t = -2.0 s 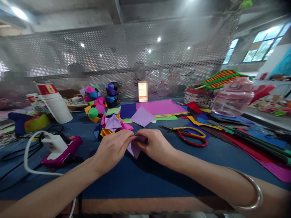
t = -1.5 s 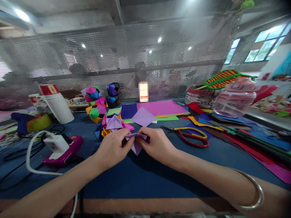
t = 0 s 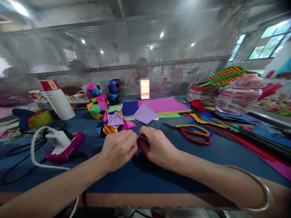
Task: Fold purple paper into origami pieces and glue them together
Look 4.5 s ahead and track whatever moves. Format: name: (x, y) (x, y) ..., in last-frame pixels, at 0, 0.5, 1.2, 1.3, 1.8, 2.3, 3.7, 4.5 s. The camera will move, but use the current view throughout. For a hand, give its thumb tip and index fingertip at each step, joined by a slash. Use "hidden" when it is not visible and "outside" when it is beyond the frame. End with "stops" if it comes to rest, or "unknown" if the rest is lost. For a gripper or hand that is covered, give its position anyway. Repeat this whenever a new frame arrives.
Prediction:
folded light purple origami piece: (139, 145) (137, 138) (137, 147) (137, 145) (135, 146) (137, 137) (129, 138) hidden
light purple square paper sheet: (145, 114) (145, 114) (145, 114) (145, 114) (145, 114) (145, 114) (143, 115) (138, 110)
left hand: (135, 140)/(133, 145) (132, 134)/(131, 137) (132, 136)/(127, 145) (132, 134)/(126, 143) (131, 133)/(126, 142) (125, 120)/(122, 131) (137, 135)/(140, 134) (133, 127)/(130, 109)
right hand: (142, 140)/(141, 142) (141, 131)/(140, 133) (139, 137)/(139, 142) (140, 135)/(138, 138) (138, 137)/(140, 143) (143, 129)/(146, 131) (153, 116)/(152, 117) (157, 113)/(148, 110)

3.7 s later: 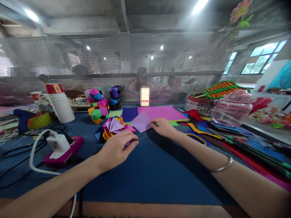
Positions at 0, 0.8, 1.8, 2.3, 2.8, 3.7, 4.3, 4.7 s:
folded light purple origami piece: (128, 144) hidden (123, 137) stops
light purple square paper sheet: (142, 122) (138, 117) (149, 159) (149, 153) (150, 160) (141, 132) (137, 132) (140, 133)
left hand: (137, 142)/(139, 141) (133, 134)/(131, 116) (143, 177)/(149, 167) (137, 164)/(141, 162) unknown
right hand: (152, 124)/(151, 124) (156, 121)/(148, 117) (164, 172)/(155, 164) (162, 160)/(160, 154) (159, 163)/(159, 155) (154, 129)/(154, 128) (143, 130)/(143, 132) (146, 130)/(148, 135)

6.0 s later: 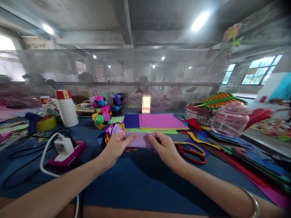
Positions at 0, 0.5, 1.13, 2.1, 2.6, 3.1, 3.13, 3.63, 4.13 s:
light purple square paper sheet: (140, 140) (139, 141) (151, 164) (151, 164) (151, 165) (151, 162) (150, 165) stops
left hand: (139, 134)/(139, 137) (138, 137)/(140, 143) (151, 179)/(158, 174) (147, 178)/(155, 179) unknown
right hand: (148, 135)/(150, 143) (147, 135)/(150, 142) (154, 158)/(158, 162) (154, 167)/(153, 152) (168, 162)/(160, 148) (163, 169)/(156, 177) (163, 169)/(156, 178) (170, 166)/(165, 179) (169, 169)/(159, 169)

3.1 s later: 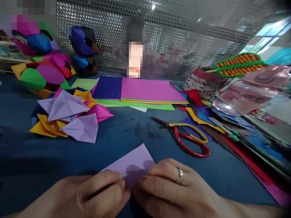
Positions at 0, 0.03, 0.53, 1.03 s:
light purple square paper sheet: (127, 169) (127, 169) (127, 172) (125, 177)
right hand: (150, 193)/(133, 199) (150, 193)/(134, 199) (165, 188)/(149, 198) (161, 192)/(142, 179)

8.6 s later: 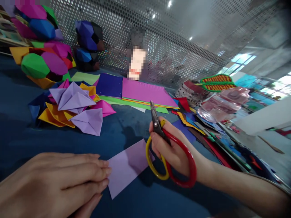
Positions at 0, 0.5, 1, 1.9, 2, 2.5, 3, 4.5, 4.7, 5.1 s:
light purple square paper sheet: hidden hidden (131, 173) (122, 165) (126, 159) (126, 173) (122, 160) (129, 156) (128, 161) (130, 161)
scissors with red and yellow handles: (167, 151) (179, 135) (182, 136) stops
right hand: (152, 134)/(151, 134) (164, 134)/(167, 129) (151, 155)/(146, 134) (141, 152)/(139, 153) (145, 145)/(142, 148) (150, 150)/(141, 154) (158, 151)/(141, 144) (158, 164)/(145, 169) (148, 190)/(141, 181) (149, 198)/(142, 183)

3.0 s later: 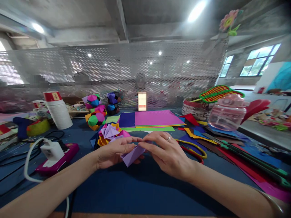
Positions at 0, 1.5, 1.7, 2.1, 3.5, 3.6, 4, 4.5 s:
light purple square paper sheet: (133, 155) (140, 159) (139, 161) (140, 160) (142, 157) (144, 158) (145, 158) (146, 162)
left hand: (136, 146)/(143, 142) (134, 159)/(137, 141) (134, 161)/(139, 143) (136, 164)/(141, 143) (133, 175)/(143, 171) (130, 176)/(143, 163) (130, 171)/(142, 164) (126, 169)/(139, 170)
right hand: (151, 149)/(140, 145) (158, 161)/(150, 165) (152, 177)/(148, 173) (152, 179)/(149, 174) (151, 170)/(150, 174) (154, 169)/(151, 175) (158, 170)/(154, 170) (156, 171)/(152, 170)

